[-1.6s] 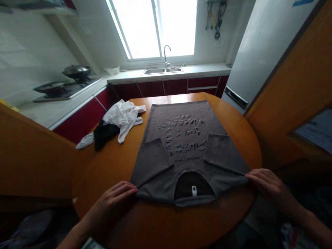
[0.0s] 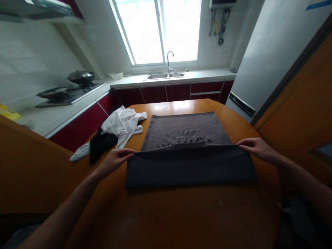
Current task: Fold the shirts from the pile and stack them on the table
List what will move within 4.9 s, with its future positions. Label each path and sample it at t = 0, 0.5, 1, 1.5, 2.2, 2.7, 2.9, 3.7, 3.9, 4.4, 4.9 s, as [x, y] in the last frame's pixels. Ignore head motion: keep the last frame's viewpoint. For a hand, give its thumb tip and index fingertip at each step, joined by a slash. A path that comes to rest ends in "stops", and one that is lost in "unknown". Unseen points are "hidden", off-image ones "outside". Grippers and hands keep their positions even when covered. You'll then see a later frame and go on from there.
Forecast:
dark gray T-shirt: [188, 151] [187, 145] [187, 144] [187, 144] [187, 144] [186, 145] [185, 146] [186, 146] [184, 145] [183, 171] [184, 174]
left hand: [135, 156]/[137, 154] [144, 145]/[144, 144] [145, 144]/[144, 144] [178, 149]/[178, 140] [185, 148]/[181, 139] [152, 147]/[149, 140] [156, 148]/[154, 139] [134, 183]/[141, 175] [131, 179]/[140, 174] [102, 219]/[113, 210] [101, 223]/[112, 214]
right hand: [238, 146]/[236, 147] [228, 137]/[227, 138] [226, 136]/[225, 137] [195, 147]/[195, 137] [200, 142]/[204, 134] [223, 143]/[227, 137] [219, 144]/[221, 136] [240, 173]/[235, 163] [241, 169]/[234, 163] [259, 220]/[244, 207] [262, 227]/[252, 215]

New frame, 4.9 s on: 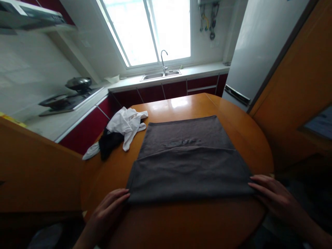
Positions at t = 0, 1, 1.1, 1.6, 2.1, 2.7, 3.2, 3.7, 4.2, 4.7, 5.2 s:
dark gray T-shirt: [188, 160] [188, 174] [187, 175] [188, 156] [187, 154] [187, 154] [186, 147] [184, 140] [185, 168] [185, 165] [185, 165]
left hand: [121, 206]/[129, 198] [89, 218]/[96, 210] [93, 203]/[98, 196] [129, 141]/[129, 140] [145, 137]/[144, 138] [148, 140]/[148, 139] [132, 139]/[131, 137] [104, 145]/[102, 138] [138, 152]/[138, 152] [169, 147]/[168, 138] [181, 151]/[180, 141]

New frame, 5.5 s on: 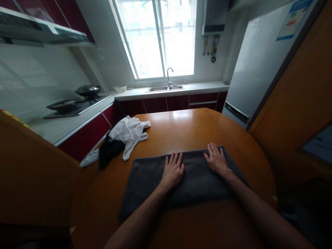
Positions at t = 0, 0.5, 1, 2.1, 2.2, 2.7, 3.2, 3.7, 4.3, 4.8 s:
right hand: [205, 153]/[209, 144] [214, 150]/[219, 144] [214, 150]/[219, 144] [195, 161]/[195, 150] [194, 160]/[195, 149] unknown

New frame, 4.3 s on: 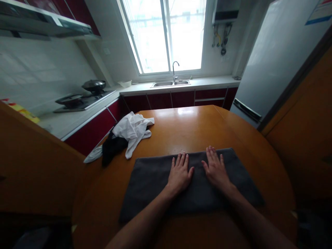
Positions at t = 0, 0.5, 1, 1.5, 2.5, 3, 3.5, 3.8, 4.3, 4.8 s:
dark gray T-shirt: [190, 183] [190, 183] [190, 183] [190, 183] [188, 183] [183, 189] [166, 187] [168, 188] [164, 185] [159, 187]
right hand: [205, 160]/[207, 149] [202, 164]/[205, 153] [203, 164]/[206, 153] [218, 155]/[220, 146] [239, 166]/[238, 169] [220, 156]/[219, 143] [168, 185]/[164, 171] [199, 168]/[197, 165] [199, 207]/[190, 185] [196, 208]/[176, 198]

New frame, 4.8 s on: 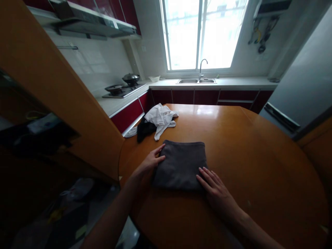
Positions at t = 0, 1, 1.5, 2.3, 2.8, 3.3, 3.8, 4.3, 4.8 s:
dark gray T-shirt: [182, 165] [181, 165] [181, 165] [181, 165] [181, 165] [181, 164] [181, 163] [225, 151] [263, 140]
left hand: [167, 156]/[164, 144] [163, 149]/[163, 140] [174, 150]/[174, 141] unknown
right hand: [212, 189]/[196, 177] [202, 179]/[195, 166] [193, 148]/[195, 141] [192, 158]/[193, 147] [201, 148]/[202, 140] [207, 165]/[208, 172] [208, 167]/[208, 169] [250, 156]/[251, 158] [291, 143]/[289, 141]

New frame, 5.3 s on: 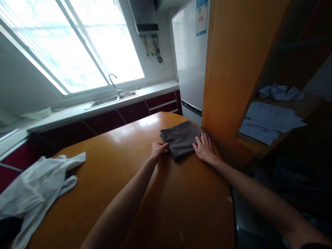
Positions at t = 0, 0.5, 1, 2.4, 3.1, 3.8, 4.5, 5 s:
dark gray T-shirt: [183, 140] [182, 131] [185, 134] stops
white shirt: [40, 185] [40, 185] [40, 185] [40, 185] [38, 189] [28, 192] [64, 200] [82, 190]
left hand: [171, 143]/[168, 146] [171, 133]/[169, 138] [129, 172]/[131, 166] [84, 193]/[87, 184] [50, 211]/[43, 202] [39, 200]/[39, 185] [91, 190]/[83, 183] [110, 192]/[103, 183]
right hand: [194, 144]/[197, 136] [193, 134]/[196, 128] [157, 163]/[156, 155] [137, 183]/[140, 171] [138, 183]/[140, 171] [138, 183]/[140, 171] [138, 183]/[140, 171] [137, 180]/[139, 171]

